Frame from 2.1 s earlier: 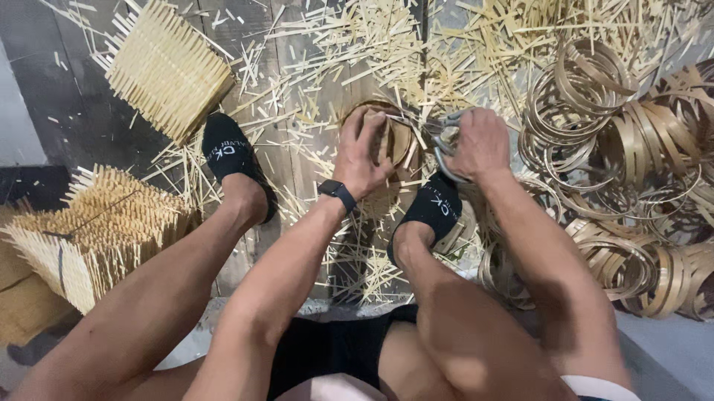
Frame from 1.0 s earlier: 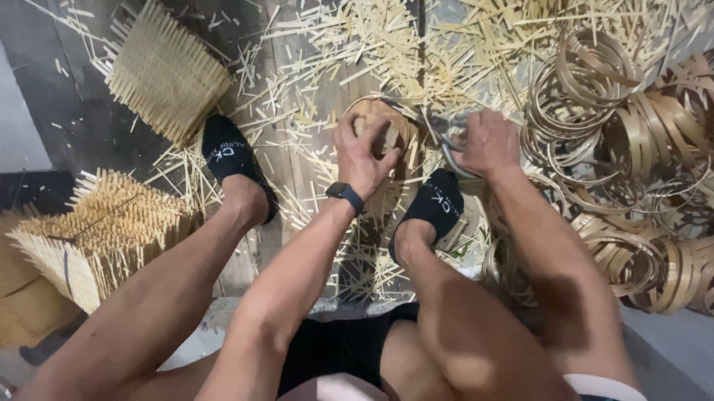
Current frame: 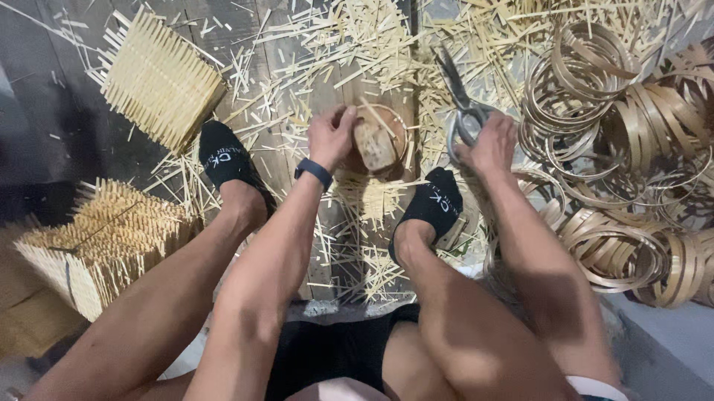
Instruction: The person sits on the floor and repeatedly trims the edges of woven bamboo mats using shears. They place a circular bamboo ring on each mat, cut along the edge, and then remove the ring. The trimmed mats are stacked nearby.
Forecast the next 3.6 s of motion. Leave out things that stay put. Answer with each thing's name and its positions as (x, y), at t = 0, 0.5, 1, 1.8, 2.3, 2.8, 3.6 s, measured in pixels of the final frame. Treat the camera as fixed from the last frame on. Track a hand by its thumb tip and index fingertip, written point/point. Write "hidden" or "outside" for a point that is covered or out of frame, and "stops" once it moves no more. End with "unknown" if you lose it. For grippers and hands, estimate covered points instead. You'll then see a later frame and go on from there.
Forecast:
round wooden mold with block handle: (376, 140) (376, 140) (378, 140) (382, 139) (394, 135) (380, 124) (354, 131)
small round woven bamboo tray: (375, 138) (390, 149) (377, 142) (384, 119) (346, 120) hidden hidden
left hand: (355, 111)/(350, 106) (378, 125)/(376, 114) (353, 153)/(357, 152) (368, 110)/(371, 102) (328, 68)/(336, 94) (346, 65)/(354, 101) (179, 87)/(174, 91)
right hand: (457, 142)/(491, 115) (409, 138)/(413, 133) (408, 153)/(407, 154) (380, 141)/(384, 142) (420, 129)/(419, 141) (420, 132)/(399, 110) (399, 137)/(395, 144)

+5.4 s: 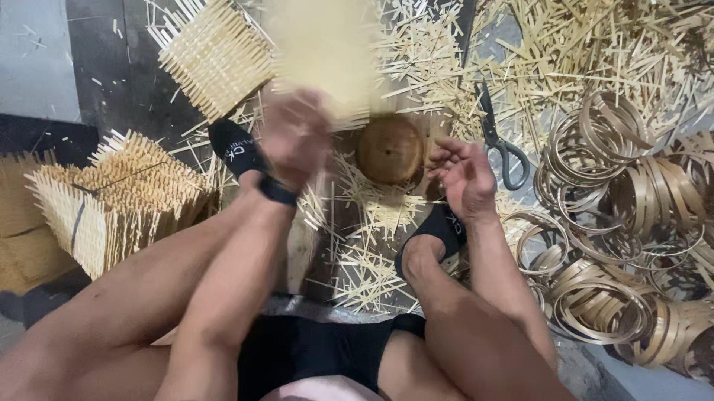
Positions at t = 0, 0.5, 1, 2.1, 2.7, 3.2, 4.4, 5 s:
woven bamboo mat: (324, 61) (419, 136) (394, 149) (402, 145) stops
woven bamboo mat: (321, 39) (318, 68) stops
thin bamboo ring: hidden hidden hidden (594, 154) (671, 187) (596, 251) (612, 308) (474, 260)
thin bamboo ring: hidden hidden hidden hidden (641, 82) (486, 99) stops
left hand: (310, 104)/(305, 90) (327, 128)/(322, 103) (358, 152)/(349, 146) (314, 132)/(304, 119) (483, 161)/(493, 125) (523, 184)/(535, 171) (665, 64)/outside (436, 128)/(426, 198)
right hand: (481, 146)/(446, 146) (454, 156)/(452, 141) (427, 157)/(431, 157) (601, 163)/(597, 161) (711, 227)/(696, 213) outside/(681, 258) (632, 267)/(643, 256) (448, 197)/(469, 199)

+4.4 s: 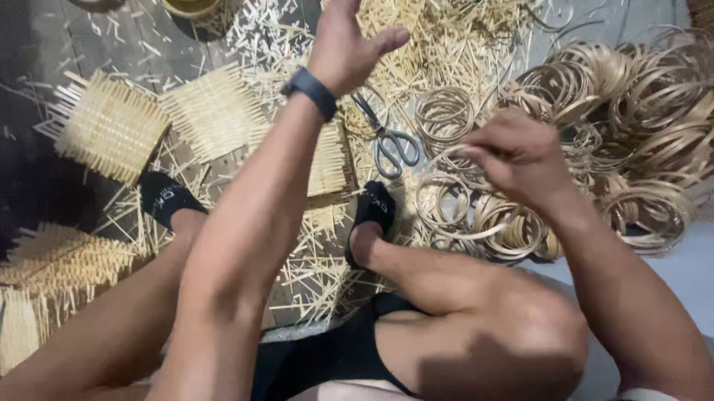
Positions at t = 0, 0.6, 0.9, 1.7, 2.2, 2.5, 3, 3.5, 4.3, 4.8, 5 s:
thin bamboo ring: (469, 184) (372, 191) (344, 184) (299, 142) (300, 148) (306, 160) (305, 158) (309, 155) (311, 154) (313, 159) (311, 162)
left hand: (416, 22)/outside (302, 100)/(319, 157) (283, 99)/(301, 146) (262, 102)/(260, 119) (260, 137)/(260, 138) (273, 160)/(272, 156) (274, 158)/(269, 152) (280, 153)/(273, 146) (307, 118)/(307, 116) (307, 124)/(307, 127) (309, 124)/(304, 128)
right hand: (465, 151)/(466, 141) (333, 149)/(347, 145) (309, 144)/(319, 132) (320, 89)/(332, 116) (330, 134)/(333, 131) (333, 150)/(335, 143) (331, 148)/(333, 142) (333, 142)/(337, 137) (306, 179)/(308, 190) (309, 180)/(307, 184) (308, 183)/(310, 192)

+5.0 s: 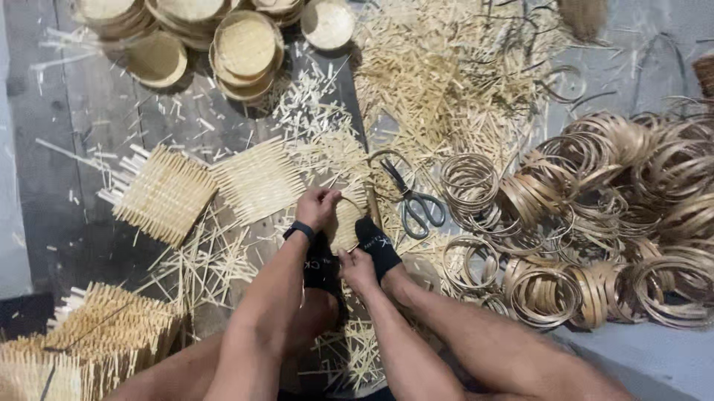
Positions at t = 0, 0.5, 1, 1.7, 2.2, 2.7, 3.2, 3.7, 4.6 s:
large metal shears: (408, 196) (408, 196) (408, 196) (427, 236) (390, 255) (395, 224) (389, 213) stops
round wooden mold with block handle: hidden hidden (335, 200) (332, 214) (343, 212) (348, 217) (349, 217) (347, 217) (343, 222)
woven bamboo mat: (345, 223) (345, 223) (340, 218) (334, 211) (344, 206) (349, 211) (350, 212) (348, 211) (343, 216)
thin bamboo ring: (340, 225) (344, 230) (339, 223) (332, 214) (342, 210) (347, 215) (348, 216) (347, 215) (342, 221)
left hand: (340, 190)/(334, 192) (338, 190)/(330, 199) (334, 229)/(334, 225) (351, 232)/(342, 210) (356, 230)/(339, 214) (360, 238)/(353, 214) (348, 243)/(352, 214) (351, 235)/(327, 206) (340, 237)/(351, 212)
right hand: (337, 246)/(338, 253) (348, 207)/(355, 214) (453, 189)/(459, 180) (427, 263)/(428, 260) (374, 252)/(381, 264) (401, 238)/(417, 224) (405, 222)/(413, 211) (403, 233)/(417, 214) (403, 223)/(409, 214)

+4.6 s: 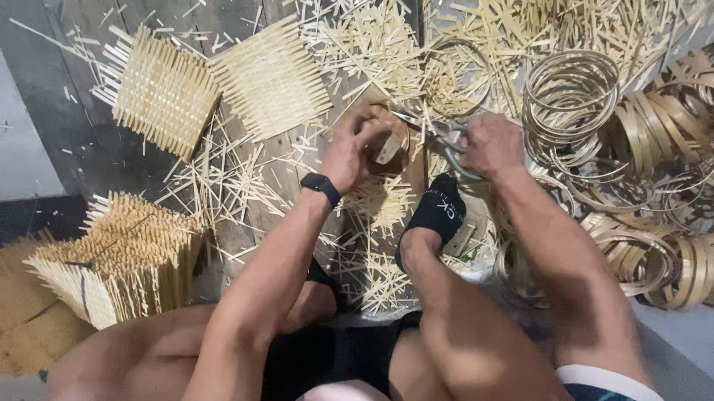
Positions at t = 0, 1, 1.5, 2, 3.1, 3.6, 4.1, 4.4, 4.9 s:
large metal shears: (442, 131) (444, 134) (447, 123) (472, 109) (475, 125) stops
round wooden mold with block handle: (382, 139) (377, 140) (377, 140) (377, 143) (379, 152) (381, 160) (405, 151) (412, 148) (372, 145)
woven bamboo mat: (379, 137) (376, 138) (375, 136) (376, 141) (380, 156) (370, 150) (361, 133) outside hidden
thin bamboo ring: (379, 137) (376, 138) (375, 136) (376, 141) (380, 156) (370, 150) (361, 133) outside hidden
left hand: (376, 157)/(392, 127) (382, 162)/(374, 125) (373, 166)/(388, 129) (369, 156)/(370, 117) (349, 166)/(360, 165) (357, 149)/(358, 147) (338, 94)/(341, 102) outside (340, 120)/(340, 108)
right hand: (461, 140)/(472, 129) (460, 145)/(473, 133) (457, 142)/(479, 132) (466, 136)/(494, 130) (410, 163)/(409, 166) (399, 157)/(410, 146) (411, 155)/(407, 137) (424, 152)/(417, 140) (391, 143)/(389, 133)

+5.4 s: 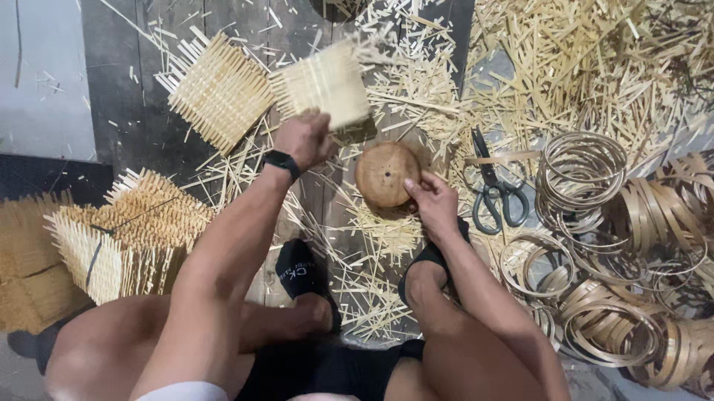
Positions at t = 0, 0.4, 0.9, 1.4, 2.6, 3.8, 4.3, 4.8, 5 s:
woven bamboo mat: (322, 87) (397, 169) (388, 173) stops
thin bamboo ring: (500, 159) (500, 159) (500, 159) (498, 164) (440, 213) (388, 169) stops
left hand: (321, 131)/(319, 115) (370, 208)/(389, 195) (357, 176)/(351, 167) (341, 162)/(315, 146) (390, 136)/(400, 166) (356, 160)/(352, 150) (359, 161)/(352, 152) (362, 162)/(356, 158) (361, 164)/(355, 158)
right hand: (411, 181)/(416, 173) (420, 177)/(422, 170) (410, 182)/(423, 174) (508, 157)/(504, 151) (527, 141)/(517, 176) (422, 167)/(427, 162) stops

